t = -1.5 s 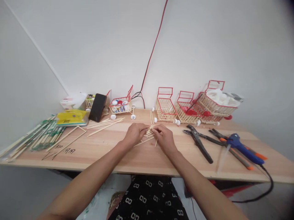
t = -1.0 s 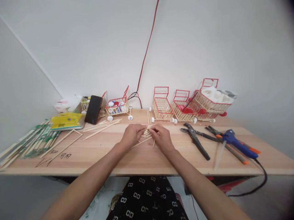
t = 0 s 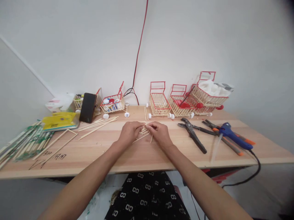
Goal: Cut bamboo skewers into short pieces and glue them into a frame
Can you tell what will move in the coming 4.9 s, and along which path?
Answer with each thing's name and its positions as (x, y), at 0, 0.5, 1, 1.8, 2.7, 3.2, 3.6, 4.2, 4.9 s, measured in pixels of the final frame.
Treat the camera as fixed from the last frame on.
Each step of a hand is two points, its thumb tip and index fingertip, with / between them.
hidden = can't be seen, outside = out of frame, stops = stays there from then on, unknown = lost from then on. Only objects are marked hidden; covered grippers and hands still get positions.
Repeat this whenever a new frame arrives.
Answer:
left hand: (142, 127)/(147, 126) (140, 126)/(146, 124) (141, 123)/(143, 120) stops
right hand: (147, 126)/(145, 127) (150, 125)/(147, 120) (148, 124)/(148, 117) (148, 126)/(146, 128) stops

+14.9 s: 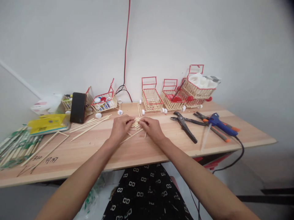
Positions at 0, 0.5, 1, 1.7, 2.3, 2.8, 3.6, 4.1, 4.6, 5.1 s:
L-shaped glued bamboo skewer piece: (135, 119) (135, 119) (131, 114) (122, 110) (120, 109) (122, 110) (134, 116) (135, 117) stops
left hand: (134, 121)/(137, 121) (133, 121)/(136, 120) (130, 116)/(131, 114) (122, 111)/(123, 108) (121, 111)/(121, 107) (124, 111)/(123, 108) (134, 118)/(134, 114) (134, 119)/(136, 117) stops
right hand: (140, 122)/(139, 125) (140, 122)/(138, 125) (148, 113)/(150, 118) (150, 114)/(149, 121) (149, 114)/(150, 120) (147, 115)/(146, 118) (142, 119)/(139, 120) (141, 120)/(139, 122) stops

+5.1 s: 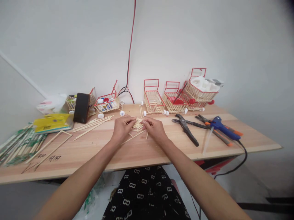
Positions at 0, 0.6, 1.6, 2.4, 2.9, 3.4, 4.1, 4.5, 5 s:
L-shaped glued bamboo skewer piece: (136, 120) (137, 120) (127, 119) (127, 117) (127, 119) (128, 120) (128, 121) stops
blue hot glue gun: (223, 128) (223, 128) (223, 128) (223, 128) (231, 124) (198, 113) (141, 95) (139, 99) (138, 100)
left hand: (136, 120)/(139, 120) (136, 121)/(139, 120) (130, 115)/(128, 111) (128, 114)/(126, 109) (128, 114)/(126, 111) (126, 114)/(126, 108) (126, 115)/(128, 111) (127, 116)/(128, 114) (126, 115)/(126, 117)
right hand: (144, 122)/(141, 125) (143, 122)/(141, 125) (150, 116)/(149, 123) (225, 124)/(224, 121) (226, 126)/(235, 127) unknown

